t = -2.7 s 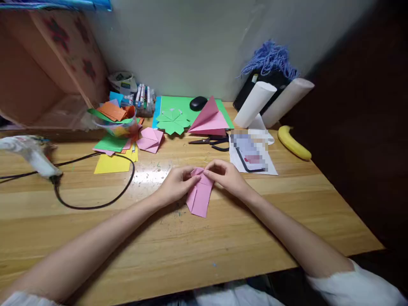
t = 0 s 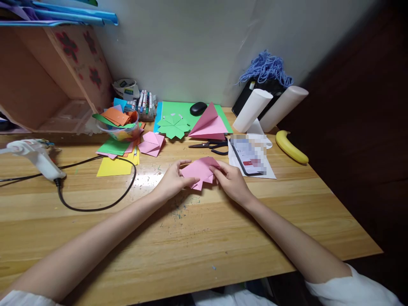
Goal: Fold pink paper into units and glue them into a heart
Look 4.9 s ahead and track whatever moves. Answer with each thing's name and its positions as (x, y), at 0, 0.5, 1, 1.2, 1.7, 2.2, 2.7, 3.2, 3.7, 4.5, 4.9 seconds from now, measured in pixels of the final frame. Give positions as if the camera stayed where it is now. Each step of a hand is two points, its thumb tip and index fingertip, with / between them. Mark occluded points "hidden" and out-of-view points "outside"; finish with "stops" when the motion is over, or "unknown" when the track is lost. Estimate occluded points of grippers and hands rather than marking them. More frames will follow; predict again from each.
folded pink origami unit: (200, 173) (200, 171) (196, 176) (196, 177) (195, 178) (199, 180) (198, 180) (199, 183) (199, 189) (199, 193) (199, 190)
left hand: (201, 178)/(193, 162) (199, 171)/(202, 175) (199, 174)/(201, 179) (199, 174)/(199, 180) (198, 172)/(199, 178) (199, 177)/(198, 184) (199, 176)/(196, 186) (200, 179)/(196, 187) (201, 185)/(195, 193) (202, 188)/(188, 194) (203, 183)/(190, 190)
right hand: (212, 168)/(206, 167) (211, 168)/(204, 165) (210, 175)/(197, 162) (210, 176)/(197, 165) (209, 177)/(196, 166) (206, 178)/(199, 171) (206, 178)/(199, 171) (207, 175)/(201, 173) (204, 178)/(204, 182) (205, 174)/(212, 188) (201, 186)/(211, 187)

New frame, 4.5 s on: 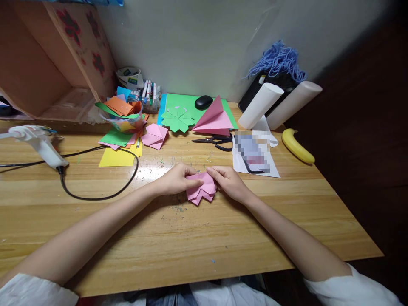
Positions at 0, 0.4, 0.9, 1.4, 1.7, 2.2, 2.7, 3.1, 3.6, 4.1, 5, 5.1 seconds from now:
folded pink origami unit: (201, 188) (201, 184) (199, 181) (199, 182) (200, 181) (201, 188) (202, 188) (199, 180) (160, 138) stops
creased pink paper sheet: (214, 127) (214, 127) (214, 127) (214, 127) (214, 127) (214, 127) (214, 127) (214, 127) (214, 127) (214, 122) (190, 156) (192, 161)
left hand: (204, 182)/(190, 188) (206, 178)/(193, 185) (202, 179)/(199, 179) (201, 181)/(203, 166) (203, 182)/(203, 167) (202, 190)/(208, 172) (203, 190)/(211, 170) (203, 181)/(203, 164) (170, 147)/(153, 127) (214, 136)/(214, 126) (178, 168)/(174, 151) (176, 165)/(172, 150)
right hand: (208, 168)/(214, 183) (204, 181)/(214, 182) (205, 182)/(212, 177) (206, 175)/(207, 181) (204, 181)/(201, 176) (204, 175)/(210, 188) (204, 176)/(208, 187) (207, 168)/(201, 171) (216, 157)/(209, 160) (216, 158)/(209, 161) (215, 170)/(202, 169) (218, 170)/(205, 170)

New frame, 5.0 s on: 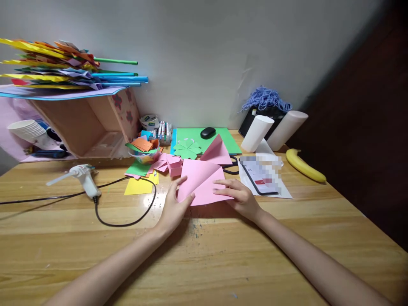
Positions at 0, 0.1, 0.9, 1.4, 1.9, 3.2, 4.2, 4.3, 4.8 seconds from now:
creased pink paper sheet: (202, 182) (204, 186) (203, 190) (206, 194) (204, 196) (204, 196) (208, 206) stops
left hand: (192, 193)/(188, 177) (191, 191)/(186, 177) (198, 196)/(204, 185) (185, 187)/(198, 184) (199, 196)/(200, 190) (195, 191)/(198, 188) (202, 196)/(198, 204) (202, 198)/(199, 205) (200, 194)/(198, 205)
right hand: (226, 193)/(213, 193) (228, 193)/(216, 194) (221, 192)/(219, 189) (220, 191)/(224, 192) (219, 191)/(222, 189) (222, 187)/(225, 184) (215, 201)/(209, 195) (207, 215)/(203, 205) (209, 203)/(208, 199)

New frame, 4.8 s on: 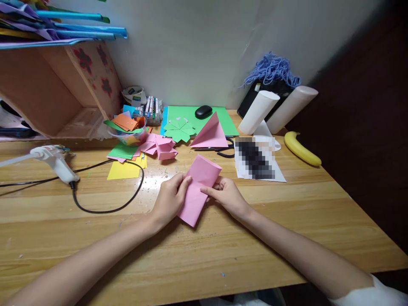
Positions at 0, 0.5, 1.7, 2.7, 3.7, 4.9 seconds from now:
creased pink paper sheet: (199, 190) (198, 190) (199, 190) (199, 189) (196, 204) (195, 173)
left hand: (191, 179)/(188, 190) (191, 179)/(188, 191) (190, 178)/(187, 189) (190, 178)/(185, 190) (196, 190)/(191, 199) (193, 176)/(194, 176)
right hand: (201, 189)/(199, 183) (209, 178)/(209, 189) (202, 190)/(202, 200) (203, 186)/(205, 203) (209, 184)/(210, 189) (213, 173)/(213, 174)

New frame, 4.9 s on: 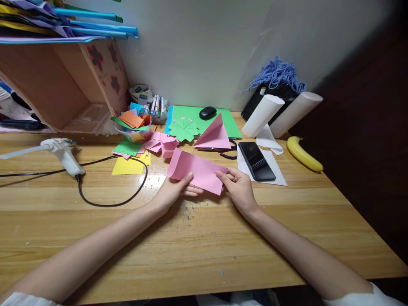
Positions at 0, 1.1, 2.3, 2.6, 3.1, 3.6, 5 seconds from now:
creased pink paper sheet: (198, 172) (201, 163) (209, 174) (200, 166) (206, 174) (202, 171) (205, 168)
left hand: (196, 174)/(197, 175) (187, 167)/(186, 166) (203, 186)/(201, 185) (195, 179)/(192, 184) (197, 185)/(194, 182) (195, 183)/(192, 181) (186, 173)/(184, 168)
right hand: (216, 172)/(216, 174) (224, 170)/(224, 168) (207, 185)/(204, 195) (217, 174)/(218, 177) (216, 181)/(214, 174) (212, 183)/(210, 179) (207, 184)/(204, 184)

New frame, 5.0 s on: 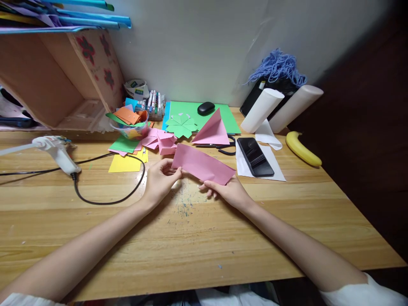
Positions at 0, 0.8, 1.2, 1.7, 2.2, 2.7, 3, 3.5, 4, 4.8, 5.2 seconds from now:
creased pink paper sheet: (203, 165) (203, 167) (204, 173) (203, 170) (206, 175) (205, 170) (201, 171) stops
left hand: (184, 170)/(182, 165) (186, 176)/(184, 155) (188, 191)/(198, 185) (193, 184)/(197, 186) (194, 191)/(202, 190) (189, 181)/(193, 182) (187, 176)/(182, 180) (183, 175)/(179, 174) (188, 176)/(185, 173) (187, 177)/(180, 179) (187, 177)/(180, 179)
right hand: (205, 181)/(202, 181) (207, 181)/(206, 182) (218, 175)/(221, 149) (221, 183)/(226, 188) (210, 207)/(213, 202) (239, 186)/(218, 172) (216, 169)/(215, 173) (214, 169)/(217, 165) (208, 183)/(204, 159) (211, 180)/(209, 181) (215, 173)/(213, 172)

